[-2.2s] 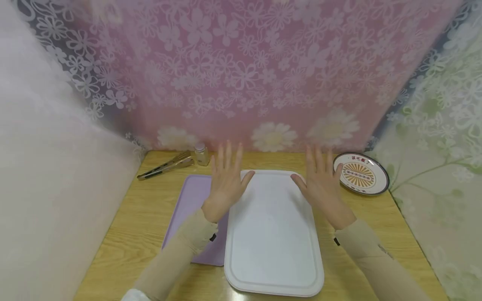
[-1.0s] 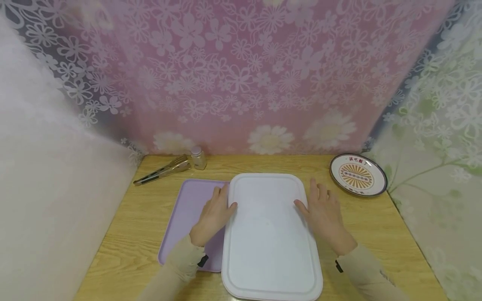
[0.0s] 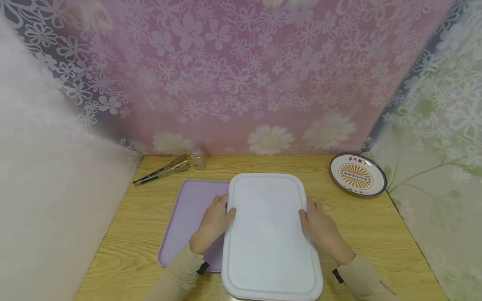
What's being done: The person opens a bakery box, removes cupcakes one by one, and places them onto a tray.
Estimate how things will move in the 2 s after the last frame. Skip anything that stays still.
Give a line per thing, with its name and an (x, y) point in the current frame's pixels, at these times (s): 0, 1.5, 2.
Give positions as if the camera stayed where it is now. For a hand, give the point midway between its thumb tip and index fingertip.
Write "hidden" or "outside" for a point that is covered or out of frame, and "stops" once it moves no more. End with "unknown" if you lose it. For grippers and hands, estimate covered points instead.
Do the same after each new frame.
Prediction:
white rectangular box lid: (270, 232) (304, 221) (328, 224)
left hand: (237, 200) (266, 184) (286, 186)
right hand: (308, 206) (349, 193) (374, 196)

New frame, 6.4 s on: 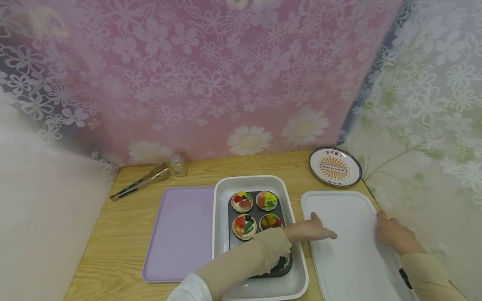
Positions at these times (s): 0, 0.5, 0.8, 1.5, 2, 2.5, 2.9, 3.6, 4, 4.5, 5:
small cream cupcake with red, yellow and green fruit: (242, 201) (242, 201) (242, 201) (242, 201) (243, 203) (243, 203) (244, 202) (243, 202) (242, 195) (225, 183) (193, 183)
left hand: (330, 223) (291, 189) (262, 187) (249, 198) (249, 199) (250, 199) (249, 199) (249, 200) (247, 193) (233, 181) (203, 179)
right hand: (385, 216) (344, 181) (310, 176) (288, 185) (286, 193) stops

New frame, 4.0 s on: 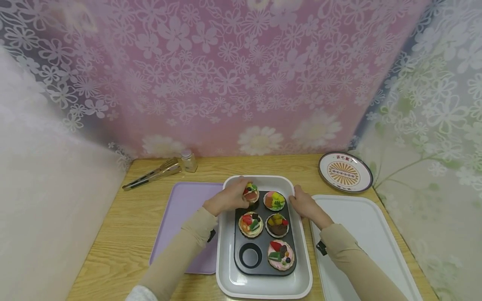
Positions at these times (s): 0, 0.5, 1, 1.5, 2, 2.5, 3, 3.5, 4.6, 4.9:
small cream cupcake with red, yellow and green fruit: (251, 193) (235, 180) (204, 178) (190, 184) (186, 188) stops
left hand: (256, 192) (242, 179) (213, 176) (200, 182) (194, 185) (193, 186) (197, 170) (237, 177) (263, 212) (264, 217)

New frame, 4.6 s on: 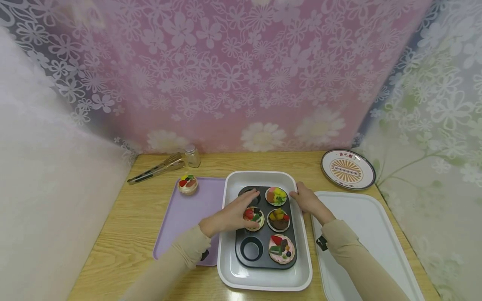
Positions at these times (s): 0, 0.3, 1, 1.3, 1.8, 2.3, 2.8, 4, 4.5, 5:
cream cupcake with strawberry, dark berry and leaves: (253, 218) (254, 219) (254, 220) (254, 219) (255, 219) (255, 213) (249, 197) (209, 180) (211, 183) (212, 184)
left hand: (264, 207) (266, 213) (263, 218) (262, 218) (262, 217) (264, 211) (258, 194) (219, 178) (220, 181) (221, 182)

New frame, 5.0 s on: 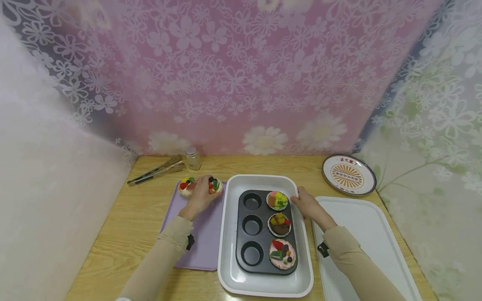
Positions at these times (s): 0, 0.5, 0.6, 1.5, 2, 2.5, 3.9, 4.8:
left hand: (222, 185) (223, 185) (223, 185) (230, 165) (269, 169) (283, 189) (286, 203) (285, 202)

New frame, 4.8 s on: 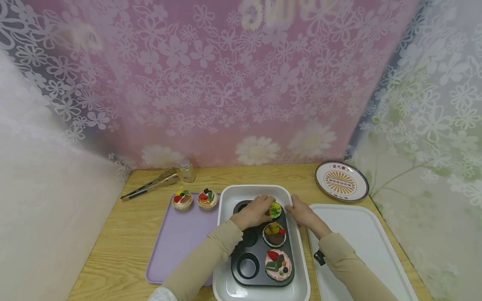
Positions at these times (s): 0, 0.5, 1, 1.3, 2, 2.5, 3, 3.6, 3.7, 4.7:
cupcake with yellow and green topping: (273, 210) (274, 202) (266, 192) (258, 189) (235, 192) (208, 198) (184, 209) (179, 219) stops
left hand: (279, 210) (280, 201) (273, 190) (265, 188) (243, 190) (217, 195) (193, 207) (186, 216) (185, 217) (184, 211)

